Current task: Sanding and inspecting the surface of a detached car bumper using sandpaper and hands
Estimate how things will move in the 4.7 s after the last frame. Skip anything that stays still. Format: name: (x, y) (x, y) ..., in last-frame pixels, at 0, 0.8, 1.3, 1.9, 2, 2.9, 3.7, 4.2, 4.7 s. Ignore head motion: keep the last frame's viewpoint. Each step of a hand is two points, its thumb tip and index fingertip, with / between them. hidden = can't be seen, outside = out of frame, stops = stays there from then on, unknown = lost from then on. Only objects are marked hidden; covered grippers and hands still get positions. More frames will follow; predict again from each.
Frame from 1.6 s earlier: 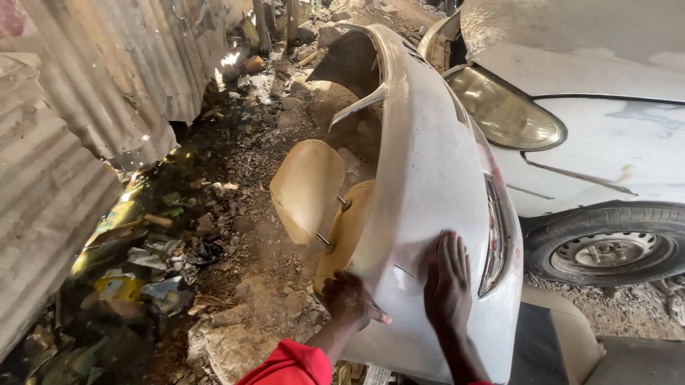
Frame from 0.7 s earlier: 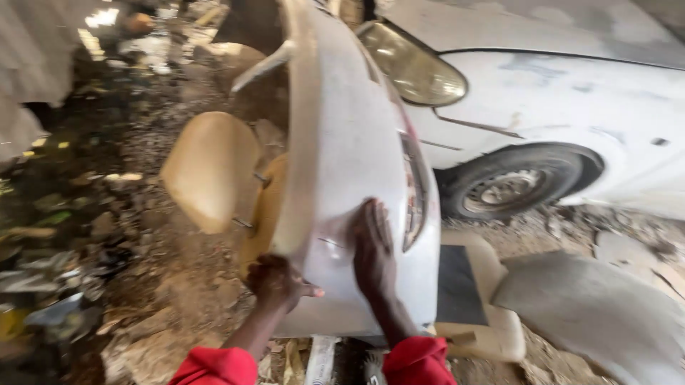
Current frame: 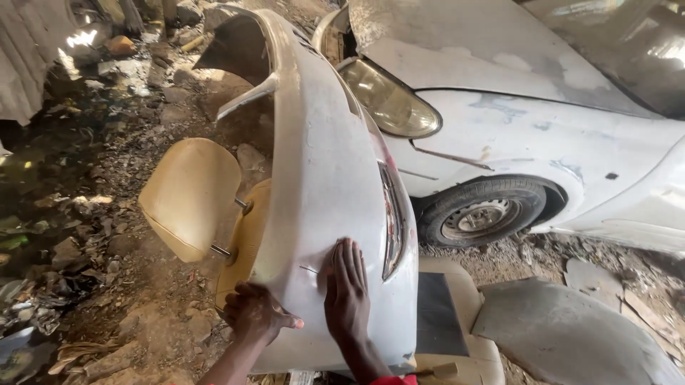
left hand: (305, 325)/(247, 291) (308, 326)/(246, 294) (308, 326)/(244, 291) (308, 326)/(243, 290) (308, 327)/(247, 292) (308, 327)/(255, 289) (306, 325)/(242, 292) (306, 328)/(249, 294) (285, 311)/(250, 295)
right hand: (338, 270)/(341, 242) (330, 222)/(336, 198) (326, 246)/(331, 219) (316, 259)/(319, 231) (313, 244)/(318, 217) (319, 202)/(322, 178) (301, 234)/(309, 207) (300, 203)/(308, 179) (297, 274)/(300, 251)

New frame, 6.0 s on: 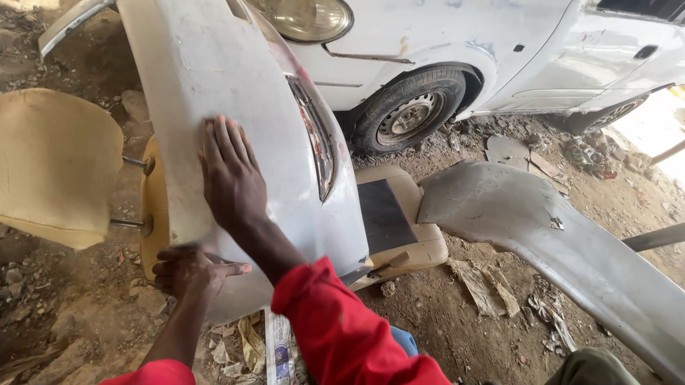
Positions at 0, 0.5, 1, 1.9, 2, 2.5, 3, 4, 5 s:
small reddish-brown piece of sandpaper: hidden hidden hidden hidden hidden hidden (247, 100) (314, 186) (326, 163)
left hand: (231, 260)/(185, 255) (247, 270)/(207, 260) (214, 242)/(188, 254) (249, 264)/(188, 255) (258, 266)/(195, 254) (257, 264)/(181, 251) (255, 265)/(205, 256) (261, 262)/(165, 247) (251, 264)/(151, 249)
right hand: (199, 154)/(207, 126) (183, 137)/(192, 109) (220, 232)/(213, 201) (224, 208)/(211, 176) (206, 168)/(204, 136) (259, 208)/(252, 178) (245, 121)/(243, 97) (305, 210)/(305, 184) (318, 182)/(320, 155)

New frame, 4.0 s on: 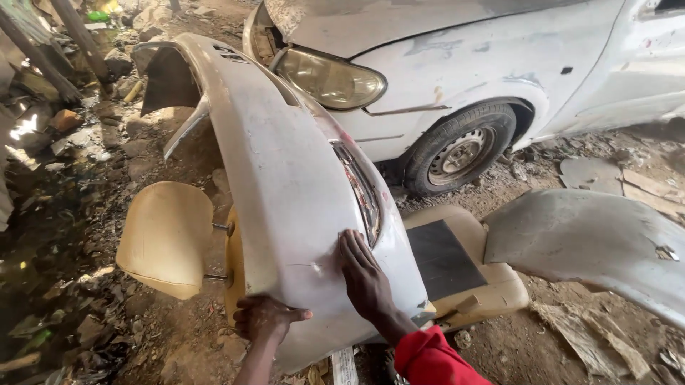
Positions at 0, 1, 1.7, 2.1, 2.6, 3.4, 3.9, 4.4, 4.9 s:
small reddish-brown piece of sandpaper: (348, 238) (358, 217) (363, 234) (366, 210) (346, 221) (378, 213) (385, 222) (402, 224) (396, 254)
left hand: (312, 314)/(232, 303) (304, 316)/(221, 304) (305, 314)/(223, 302) (307, 314)/(260, 312) (306, 312)/(254, 306) (312, 311)/(279, 321) (305, 318)/(237, 308) (305, 316)/(253, 314) (303, 315)/(243, 314)
right hand: (342, 262)/(339, 238) (352, 235)/(353, 210) (361, 252)/(361, 227) (357, 232)/(360, 208) (338, 243)/(343, 215) (377, 229)/(370, 208) (385, 223)/(379, 213) (404, 217)/(401, 203) (397, 232)/(394, 230)

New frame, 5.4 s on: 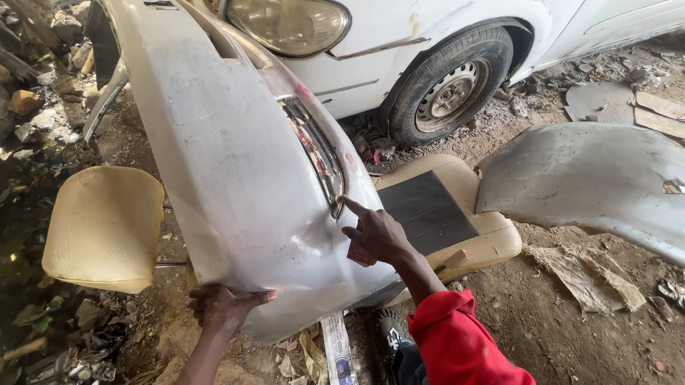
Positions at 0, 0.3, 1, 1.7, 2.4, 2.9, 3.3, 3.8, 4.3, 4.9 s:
small reddish-brown piece of sandpaper: (362, 252) (361, 263) (349, 268) (336, 263) (332, 255) (331, 254) (335, 262) (344, 237) (329, 202) (303, 186)
left hand: (271, 291)/(187, 290) (271, 291)/(187, 292) (271, 290)/(187, 293) (274, 294)/(232, 296) (275, 295)/(203, 291) (274, 296)/(188, 293) (272, 295)/(191, 288) (272, 297)/(213, 294) (275, 294)/(246, 298) (279, 295)/(214, 294)
right hand: (345, 231)/(342, 195) (342, 243)/(339, 198) (331, 249)/(334, 201) (316, 242)/(327, 189) (313, 231)/(329, 184) (312, 231)/(328, 186) (318, 240)/(325, 189) (338, 204)/(339, 203) (323, 207)/(316, 193) (302, 212)/(297, 187)

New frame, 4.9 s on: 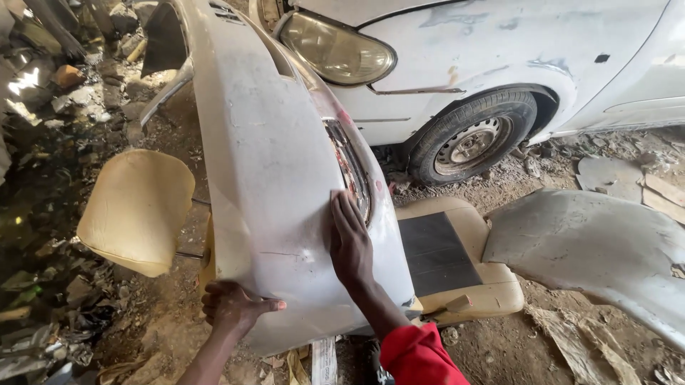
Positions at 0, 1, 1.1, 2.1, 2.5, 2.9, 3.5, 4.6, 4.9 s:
small reddish-brown piece of sandpaper: (340, 200) (334, 210) (333, 192) (333, 217) (334, 224) (339, 244) (341, 200) (344, 185) (353, 220)
left hand: (287, 302)/(223, 290) (287, 296)/(218, 277) (285, 297)/(208, 277) (293, 301)/(232, 288) (284, 296)/(228, 281) (292, 301)/(234, 284) (285, 290)/(208, 273) (284, 298)/(212, 273) (287, 296)/(235, 286)
right hand: (334, 224)/(336, 200) (304, 249)/(320, 210) (304, 220)/(321, 185) (314, 258)/(327, 223) (307, 255)/(323, 216) (311, 274)/(328, 236) (315, 233)/(331, 194) (344, 206)/(343, 184) (347, 230)/(347, 210)

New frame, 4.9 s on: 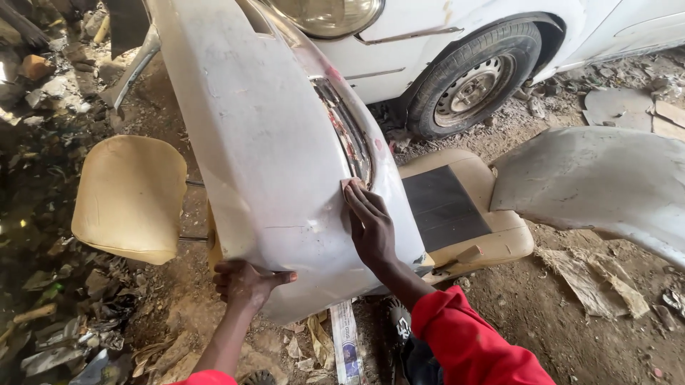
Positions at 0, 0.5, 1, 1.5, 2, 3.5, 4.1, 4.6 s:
small reddish-brown piece of sandpaper: (351, 188) (351, 189) (347, 190) (349, 212) (348, 207) (305, 191) (262, 154) (258, 135)
left hand: (295, 272)/(242, 268) (292, 270)/(244, 269) (292, 268)/(246, 266) (296, 270)/(256, 269) (294, 272)/(233, 263) (294, 271)/(234, 263) (302, 273)/(226, 261) (304, 274)/(243, 266)
right hand: (346, 199)/(343, 179) (348, 199)/(343, 180) (344, 205)/(342, 186) (349, 228)/(342, 214) (349, 223)/(342, 209) (304, 229)/(295, 207) (269, 200)/(262, 166) (252, 166)/(248, 133)

